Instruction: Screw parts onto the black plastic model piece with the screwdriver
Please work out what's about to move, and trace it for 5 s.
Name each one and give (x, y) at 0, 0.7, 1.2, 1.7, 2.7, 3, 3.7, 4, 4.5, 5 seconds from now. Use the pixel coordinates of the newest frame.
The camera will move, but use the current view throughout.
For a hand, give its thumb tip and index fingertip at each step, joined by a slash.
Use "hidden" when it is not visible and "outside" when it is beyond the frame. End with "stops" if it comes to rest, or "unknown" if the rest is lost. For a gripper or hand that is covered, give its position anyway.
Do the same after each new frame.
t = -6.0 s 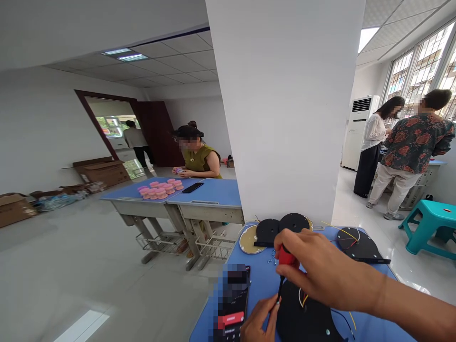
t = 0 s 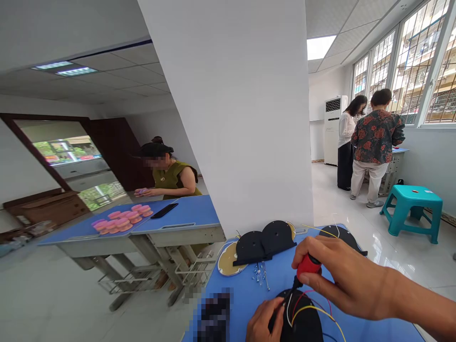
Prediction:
red-handled screwdriver: (302, 274) (292, 284) (277, 265) (279, 265) (270, 264) (270, 264) (270, 266) (271, 266) (273, 263) (269, 267)
black plastic model piece with wires: hidden (301, 321) (300, 316) (300, 314) (284, 317) (282, 317) (288, 314) stops
right hand: (302, 275)/(298, 273) (290, 287)/(284, 288) (271, 262)/(270, 253) (264, 253)/(269, 245) (257, 257)/(258, 249) (256, 260)/(259, 251) (260, 265)/(257, 256) (261, 263)/(260, 254) (263, 255)/(267, 245) (261, 267)/(262, 256)

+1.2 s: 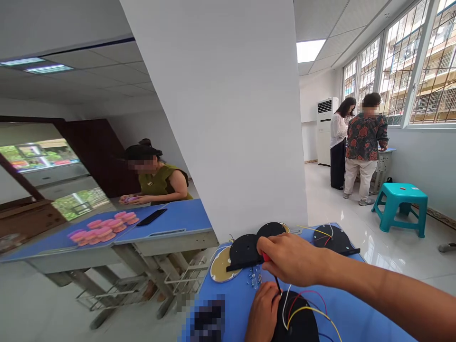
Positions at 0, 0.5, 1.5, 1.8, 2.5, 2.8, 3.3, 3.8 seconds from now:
black plastic model piece with wires: (294, 319) (294, 317) (278, 321) (276, 321) (282, 318) stops
left hand: (276, 293)/(284, 297) (278, 296)/(284, 293) (279, 306)/(285, 295) (279, 306)/(285, 294) stops
right hand: (265, 266)/(264, 256) (258, 257)/(263, 248) (251, 261)/(251, 253) (249, 264)/(252, 254) (254, 269)/(251, 260) (254, 267)/(254, 258) (257, 258)/(261, 249) (255, 271)/(256, 260)

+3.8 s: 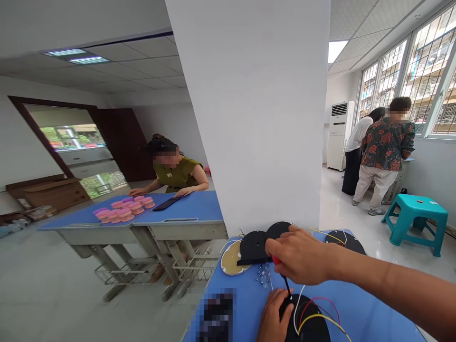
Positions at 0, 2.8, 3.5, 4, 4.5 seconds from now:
red-handled screwdriver: (281, 269) (351, 298) (357, 300) (335, 285) (325, 273)
black plastic model piece with wires: (304, 321) outside outside outside outside
right hand: (273, 268)/(273, 257) (347, 286)/(346, 288) (348, 284)/(357, 285) (325, 278)/(330, 273) (313, 265)/(317, 253)

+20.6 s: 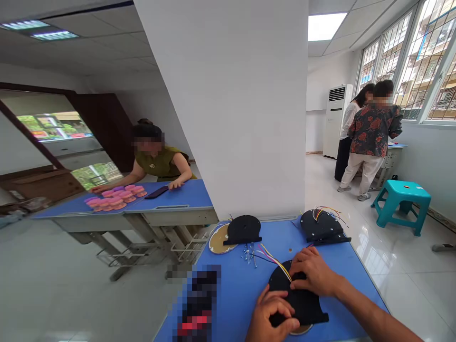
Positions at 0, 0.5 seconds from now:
right hand: (289, 289)/(289, 284) (285, 292)/(286, 296)

